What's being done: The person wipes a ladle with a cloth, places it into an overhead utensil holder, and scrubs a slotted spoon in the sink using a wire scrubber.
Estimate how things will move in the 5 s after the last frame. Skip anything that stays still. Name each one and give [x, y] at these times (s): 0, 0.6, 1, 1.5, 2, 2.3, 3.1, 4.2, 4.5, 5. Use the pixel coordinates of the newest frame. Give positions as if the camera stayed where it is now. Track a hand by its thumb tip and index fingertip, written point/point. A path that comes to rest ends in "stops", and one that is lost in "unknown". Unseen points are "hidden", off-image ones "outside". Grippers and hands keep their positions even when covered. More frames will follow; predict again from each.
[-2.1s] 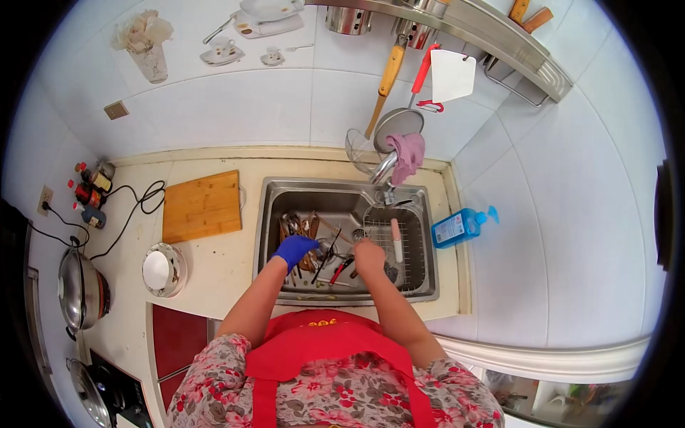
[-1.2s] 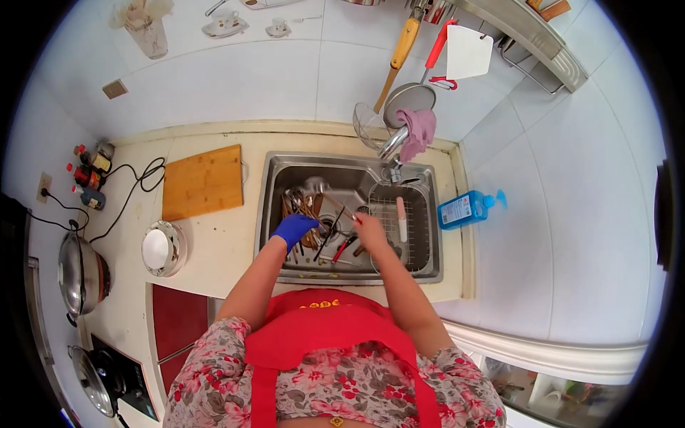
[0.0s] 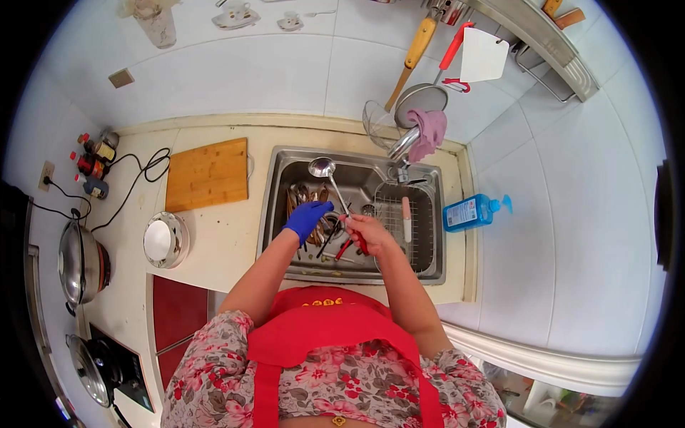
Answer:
steel ladle with red handle: [342, 201] [318, 192] [311, 185] [316, 189] [318, 189] [318, 188] [350, 211] [322, 167] [318, 174] [326, 184]
pink cloth: [428, 132] [428, 132] [428, 132] [429, 133] [449, 163] [419, 203] [363, 189] [335, 193] [339, 221] [362, 184]
left hand: [329, 206]/[330, 209] [316, 182]/[322, 186] [308, 176]/[314, 179] [315, 180]/[321, 185] [316, 180]/[322, 185] [315, 180]/[321, 186] [346, 203]/[352, 206] [326, 171]/[330, 172] [319, 167]/[324, 170] [328, 174]/[332, 181]
right hand: [347, 220]/[341, 220] [341, 236]/[337, 246] [359, 217]/[355, 220] [438, 139]/[447, 117] [473, 151]/[465, 143] [433, 185]/[426, 184] [367, 191]/[366, 186] [326, 199]/[337, 186] [337, 218]/[343, 208] [373, 174]/[366, 163]

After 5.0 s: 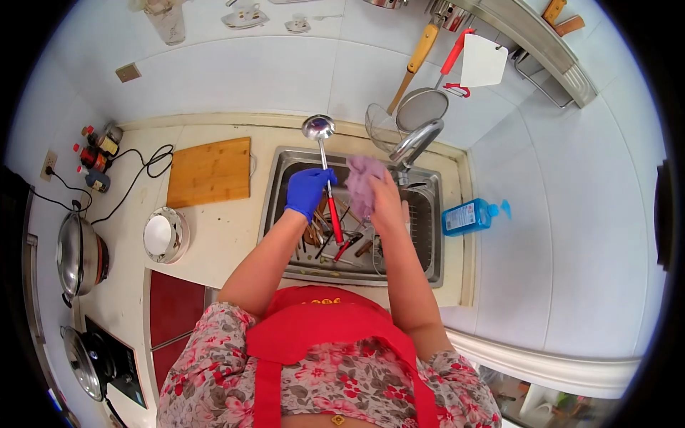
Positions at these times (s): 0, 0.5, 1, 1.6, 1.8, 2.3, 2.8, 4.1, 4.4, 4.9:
steel ladle with red handle: [327, 182] [328, 193] [331, 212] [326, 213] [334, 217] [336, 211] [329, 194] [330, 156] [333, 153] [351, 172]
pink cloth: [363, 184] [372, 175] [349, 172] [350, 180] [362, 178] [342, 183] [354, 195] [348, 205] [343, 203] [345, 169]
left hand: [330, 172]/[334, 179] [330, 188]/[332, 196] [334, 213]/[325, 217] [332, 216]/[323, 224] [339, 215]/[338, 220] [341, 208]/[340, 215] [335, 188]/[335, 195] [332, 163]/[340, 166] [335, 163]/[343, 164] [346, 185]/[351, 183]
right hand: [374, 173]/[367, 163] [375, 165]/[373, 159] [356, 170]/[356, 169] [356, 186]/[354, 185] [365, 179]/[365, 173] [349, 178]/[348, 176] [362, 183]/[353, 180] [356, 192]/[352, 192] [339, 205]/[349, 189] [351, 168]/[347, 161]

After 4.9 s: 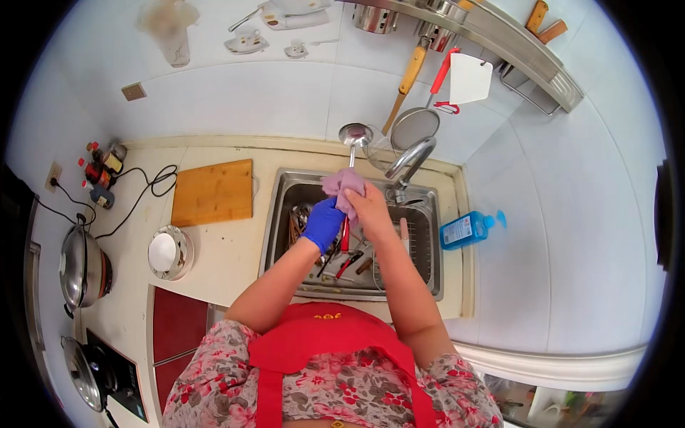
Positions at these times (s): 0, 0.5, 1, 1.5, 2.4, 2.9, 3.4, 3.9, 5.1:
steel ladle with red handle: [349, 190] [356, 211] [331, 205] [327, 212] [338, 191] [351, 215] [343, 185] [339, 159] [384, 182]
pink cloth: [344, 188] [358, 172] [378, 174] [361, 171] [341, 184] [344, 198] [356, 227] [379, 253] [354, 191]
left hand: [344, 203]/[349, 201] [355, 224]/[357, 229] [327, 215]/[325, 217] [323, 220]/[321, 223] [335, 209]/[341, 212] [332, 167]/[326, 167] [318, 123]/[316, 125] [299, 90]/[296, 94] [339, 196]/[344, 198]
right hand: [349, 187]/[345, 180] [368, 157]/[366, 157] [379, 166]/[387, 157] [371, 177]/[366, 159] [342, 177]/[334, 176] [345, 191]/[342, 188] [356, 227]/[357, 219] [381, 248]/[389, 247] [386, 179]/[382, 180]

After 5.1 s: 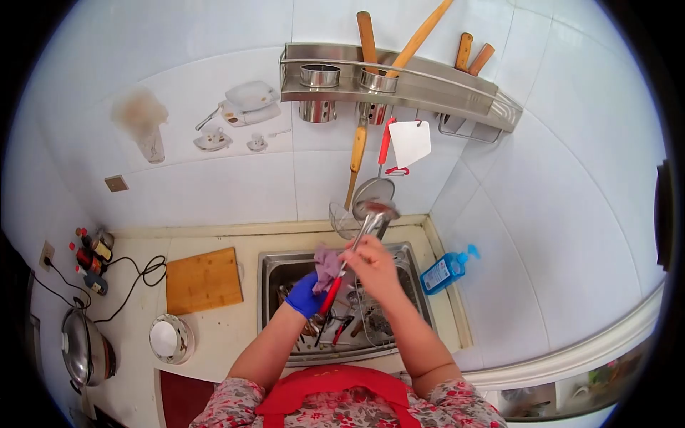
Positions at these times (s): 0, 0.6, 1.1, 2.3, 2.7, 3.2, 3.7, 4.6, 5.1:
steel ladle with red handle: [349, 258] [430, 15] [407, 48] [409, 62] [406, 64] [411, 61] [411, 61] [411, 61] hidden
pink cloth: [327, 267] [349, 211] [332, 240] [331, 251] [327, 253] [326, 252] [350, 269] hidden hidden
left hand: [316, 275]/[320, 276] [333, 206]/[343, 200] [321, 236]/[326, 229] [322, 247]/[325, 240] [313, 248]/[323, 241] [316, 246]/[324, 240] [339, 259]/[350, 253] [364, 303]/[362, 304] [349, 310]/[348, 308]
right hand: [348, 256]/[346, 258] [430, 6]/[431, 18] [397, 54]/[402, 62] [415, 54]/[424, 64] [412, 47]/[419, 55] [428, 64]/[435, 70] [340, 284]/[350, 251] [339, 277]/[331, 270] [333, 270]/[328, 276]

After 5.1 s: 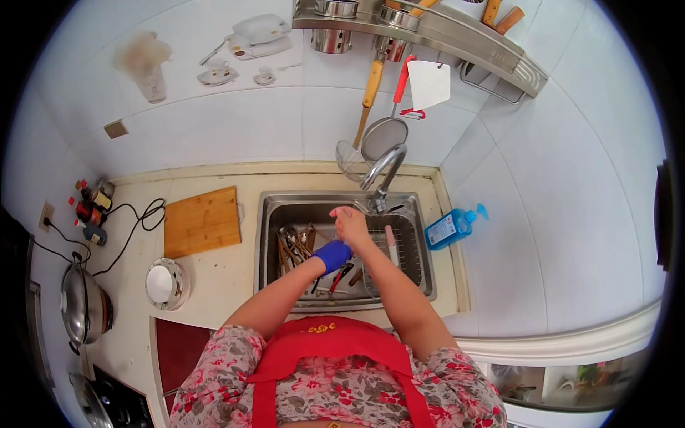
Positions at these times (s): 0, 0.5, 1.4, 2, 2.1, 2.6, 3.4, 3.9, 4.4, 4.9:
pink cloth: hidden [338, 209] [332, 214] [330, 223] [327, 217] [335, 231] [326, 234] [328, 232] [338, 230] [341, 233]
left hand: [350, 255]/[349, 253] [345, 220]/[340, 228] [331, 212]/[340, 209] [321, 214]/[332, 214] [328, 216]/[336, 217] [332, 218]/[337, 223] [315, 218]/[307, 220] [328, 219]/[334, 224] [333, 213]/[336, 225] [338, 229]/[346, 230]
right hand: [336, 209]/[330, 216] [386, 214]/[391, 205] [336, 208]/[333, 210] [329, 220]/[324, 214] [331, 215]/[325, 215] [338, 212]/[331, 219] [345, 213]/[343, 217] [329, 219]/[326, 223] [385, 210]/[383, 212] [347, 226]/[342, 220]

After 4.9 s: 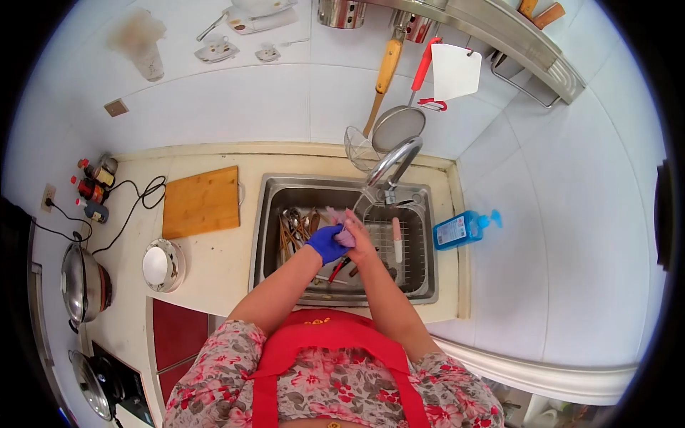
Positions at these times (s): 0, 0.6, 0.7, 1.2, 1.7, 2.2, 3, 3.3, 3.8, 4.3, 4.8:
pink cloth: [341, 227] [338, 230] [338, 229] [337, 228] [336, 227] [336, 227] [328, 231] [330, 228] [333, 222] [337, 217] [340, 239]
left hand: [338, 223]/[348, 223] [341, 250]/[342, 249] [343, 244]/[347, 242] [333, 239]/[332, 239] [330, 243]/[328, 244] [340, 244]/[336, 250] [345, 250]/[339, 251] [334, 241]/[331, 241] [332, 240]/[329, 239] [328, 226]/[323, 219] [329, 243]/[321, 207]
right hand: [348, 222]/[344, 213] [333, 223]/[329, 212] [334, 221]/[330, 212] [331, 213]/[325, 216] [339, 216]/[334, 220] [347, 211]/[337, 209] [325, 215]/[319, 219] [334, 208]/[331, 219] [341, 208]/[340, 222] [343, 199]/[338, 198] [354, 217]/[351, 215]

